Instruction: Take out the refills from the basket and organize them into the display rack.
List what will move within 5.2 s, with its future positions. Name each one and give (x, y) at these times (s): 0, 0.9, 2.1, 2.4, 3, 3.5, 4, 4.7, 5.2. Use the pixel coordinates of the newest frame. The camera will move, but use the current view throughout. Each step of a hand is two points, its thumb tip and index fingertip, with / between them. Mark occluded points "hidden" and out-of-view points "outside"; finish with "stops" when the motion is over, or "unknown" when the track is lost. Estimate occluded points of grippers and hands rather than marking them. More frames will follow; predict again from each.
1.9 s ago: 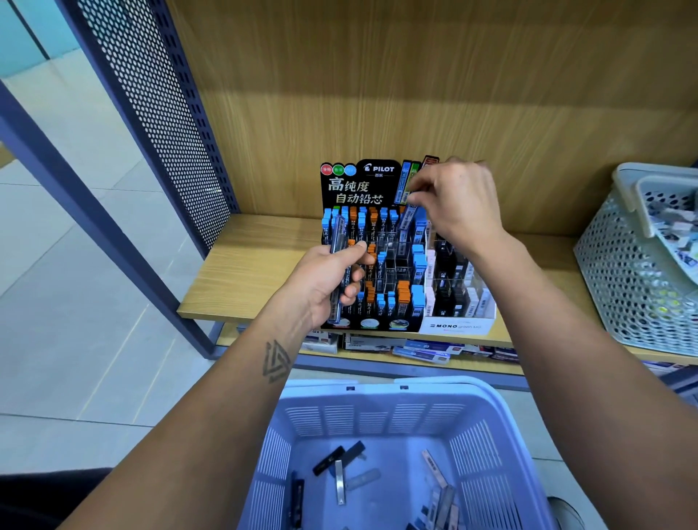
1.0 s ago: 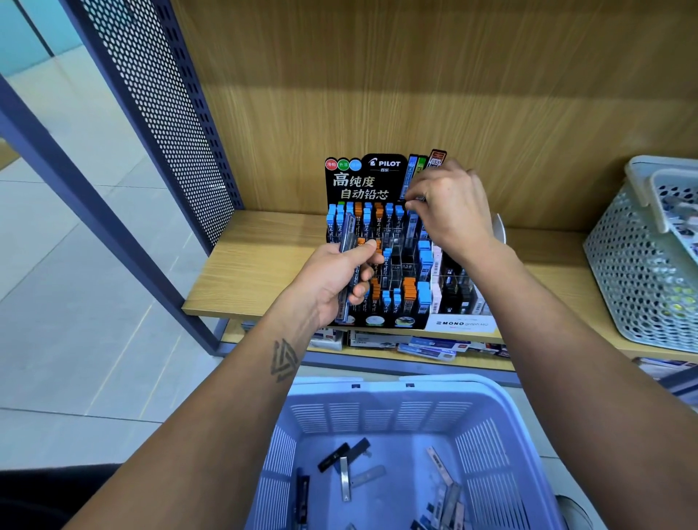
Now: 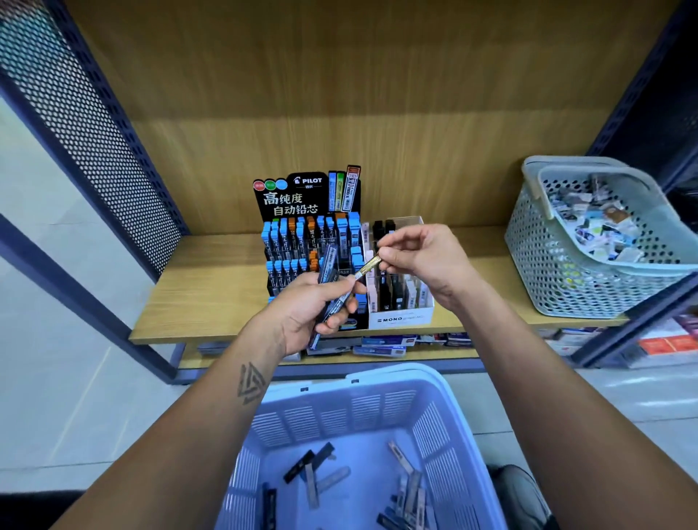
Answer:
bunch of dark refill cases: (324, 293) (258, 282) (311, 286) (326, 292) (311, 279) (276, 289) (275, 290) (273, 288) (271, 269)
orange-capped refill case: (365, 269) (324, 227) hidden hidden hidden hidden hidden hidden hidden
blue-capped refill case: hidden hidden (331, 289) (364, 274) (346, 272) (313, 265) (342, 252) (333, 259) hidden
left hand: (355, 285)/(364, 298) (281, 265)/(292, 276) (337, 278)/(350, 273) (355, 289)/(366, 294) (337, 266)/(344, 273) (296, 277)/(296, 279) (292, 278)/(297, 277) (291, 278)/(296, 277) (295, 262)/(303, 253)
right hand: (382, 257)/(380, 247) (329, 208)/(327, 203) (341, 272)/(338, 281) (376, 254)/(375, 255) (359, 274)/(356, 276) (333, 252)/(329, 246) (350, 234)/(346, 227) (336, 246)/(330, 246) (314, 281)/(324, 286)

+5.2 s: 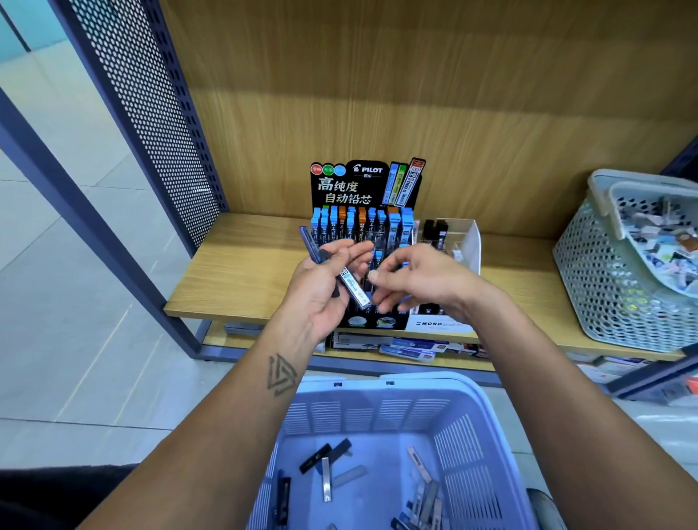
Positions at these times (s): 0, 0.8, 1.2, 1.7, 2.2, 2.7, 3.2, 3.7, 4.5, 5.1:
bunch of dark refill cases: (323, 258) (381, 262) (335, 258) (341, 257) (355, 257) hidden hidden hidden hidden hidden
blue-capped refill case: (353, 286) (402, 286) (406, 223) (404, 244) hidden hidden hidden hidden hidden hidden
black refill case: hidden hidden hidden (349, 277) (371, 281) (386, 272) (430, 276) (480, 271) (446, 239) hidden
blue refill case with white label: hidden hidden (334, 252) (337, 245) (355, 251) (347, 252) (395, 247) (416, 250) (414, 254) (412, 266)
left hand: (349, 254)/(356, 245) (404, 274)/(407, 282) (364, 264)/(365, 277) (357, 254)/(371, 269) (377, 269)/(389, 280) (367, 276)/(375, 276) (404, 271)/(417, 272) (430, 262)/(435, 279) (417, 242)/(414, 272) (411, 250)/(420, 285)
right hand: (370, 277)/(378, 283) (402, 253)/(404, 251) (418, 206)/(415, 196) (395, 229)/(396, 219) (378, 251)/(379, 259) (405, 272)/(401, 261) (442, 296)/(444, 282) (480, 264)/(479, 245) (449, 226)/(449, 217) (431, 229)/(427, 241)

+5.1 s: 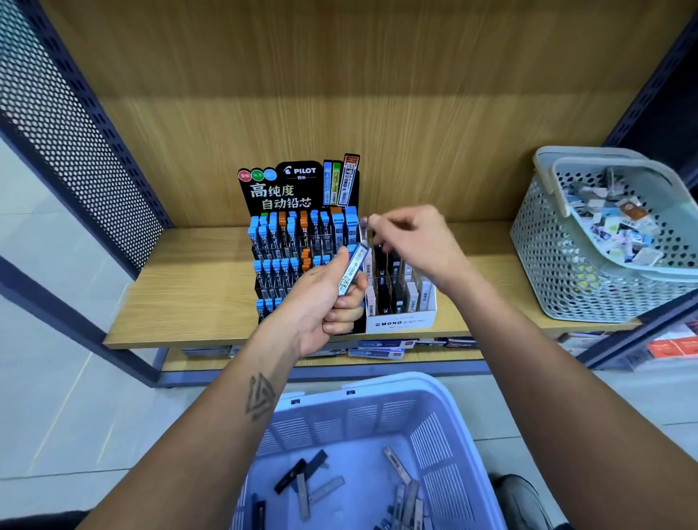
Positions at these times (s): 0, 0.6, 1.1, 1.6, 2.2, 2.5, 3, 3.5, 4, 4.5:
blue refill case with white label: (352, 269) (339, 286) (347, 243) (338, 246) hidden hidden hidden hidden hidden hidden
bunch of assorted refill cases: hidden hidden hidden hidden hidden hidden hidden (314, 481) (341, 494) (342, 492)
left hand: (350, 252)/(362, 288) (343, 291)/(336, 293) (334, 282)/(317, 253) (321, 290)/(315, 251) (299, 288)/(307, 266) (296, 398)/(305, 388) (290, 517)/(288, 478) (323, 527)/(311, 472) (324, 524)/(326, 491) (336, 504)/(328, 489)
right hand: (370, 227)/(368, 240) (349, 305)/(341, 280) (354, 227)/(349, 218) (340, 227)/(336, 216) (368, 245)/(351, 239) (364, 384)/(348, 383) (376, 519)/(378, 475) outside/(386, 474) outside/(392, 494) (401, 522)/(397, 495)

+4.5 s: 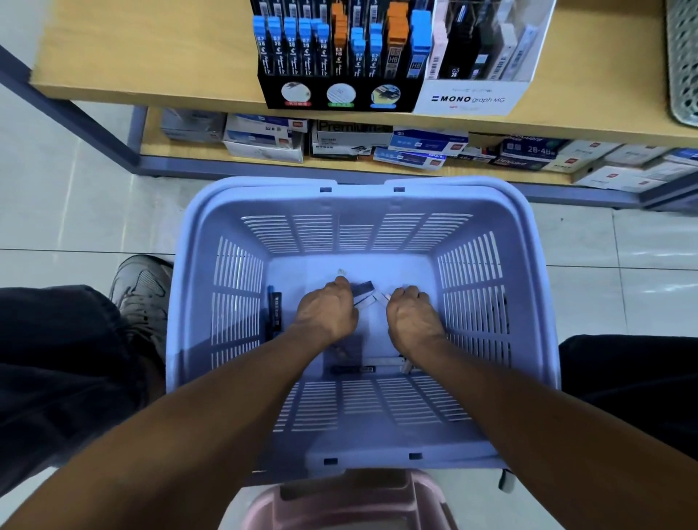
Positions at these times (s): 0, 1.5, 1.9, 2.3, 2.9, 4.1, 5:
bunch of assorted refill cases: (354, 293) (349, 296) (333, 279) (346, 270) (345, 293) outside outside
pink refill case: hidden (378, 257) (374, 279) (383, 274) (380, 289) outside outside
pale blue refill case: hidden hidden (381, 301) (381, 301) (369, 295) (427, 15) outside
left hand: (348, 302)/(340, 290) (370, 312)/(363, 307) (340, 294)/(339, 294) (333, 271)/(329, 254) (353, 298)/(344, 307) outside outside
right hand: (409, 322)/(408, 301) (358, 287)/(358, 283) (385, 273)/(364, 259) (385, 286)/(389, 280) (374, 300)/(377, 301) outside outside

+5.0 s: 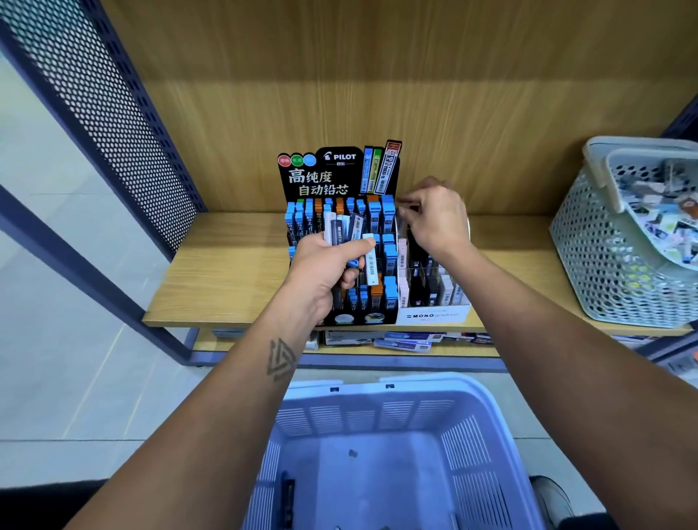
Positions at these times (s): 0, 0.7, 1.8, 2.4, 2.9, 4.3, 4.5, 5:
bunch of assorted refill cases: (345, 238) (346, 245) (389, 275) (373, 289) (288, 269) (313, 275) (316, 280) (338, 286)
pale blue refill case: (371, 260) (394, 263) (461, 290) hidden hidden hidden hidden hidden
blue-capped refill case: hidden hidden (403, 269) (412, 288) (345, 272) (373, 251) (376, 247) hidden
pale blue refill case: hidden hidden hidden (386, 279) (293, 252) (327, 261) (331, 265) (367, 275)
left hand: (372, 244)/(349, 245) (382, 251)/(370, 258) (418, 283)/(409, 288) (402, 298)/(402, 297) (322, 260)/(321, 265) (338, 277)/(330, 274) (342, 283)/(334, 278) (368, 288)/(368, 283)
right hand: (401, 211)/(400, 202) (414, 277)/(407, 263) (464, 281)/(458, 273) (410, 271)/(407, 266) (353, 280)/(355, 269) (372, 233)/(369, 227) (381, 227)/(377, 224) (376, 258)/(374, 250)

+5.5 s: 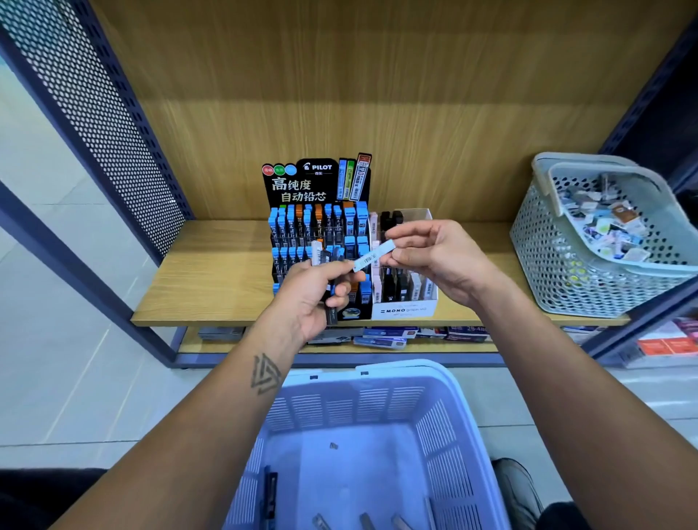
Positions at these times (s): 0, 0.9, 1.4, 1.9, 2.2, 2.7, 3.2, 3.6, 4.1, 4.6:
bunch of assorted refill cases: (324, 275) (370, 257) (375, 276) (377, 287) (380, 289) (352, 301) (306, 301) (268, 290) (258, 277) (264, 274)
pale blue refill case: (373, 256) (415, 248) (452, 266) (432, 286) (431, 285) hidden hidden hidden hidden hidden
blue-capped refill case: hidden hidden hidden hidden hidden (373, 281) (337, 270) (316, 263) (326, 255) (334, 238)
left hand: (351, 271)/(350, 274) (392, 266)/(388, 259) (396, 288)/(392, 282) (396, 297)/(397, 289) (399, 300)/(398, 294) (377, 297)/(382, 301) (331, 295)/(328, 296) (290, 276)/(292, 282) (282, 271)/(285, 281) (287, 268)/(289, 277)
right hand: (396, 262)/(390, 243) (418, 252)/(406, 245) (444, 247)/(445, 246) (430, 281)/(430, 276) (435, 279)/(434, 271) (380, 274)/(379, 268) (361, 266)/(355, 259) (336, 269)/(329, 257) (333, 260)/(315, 237) (336, 226)/(337, 218)

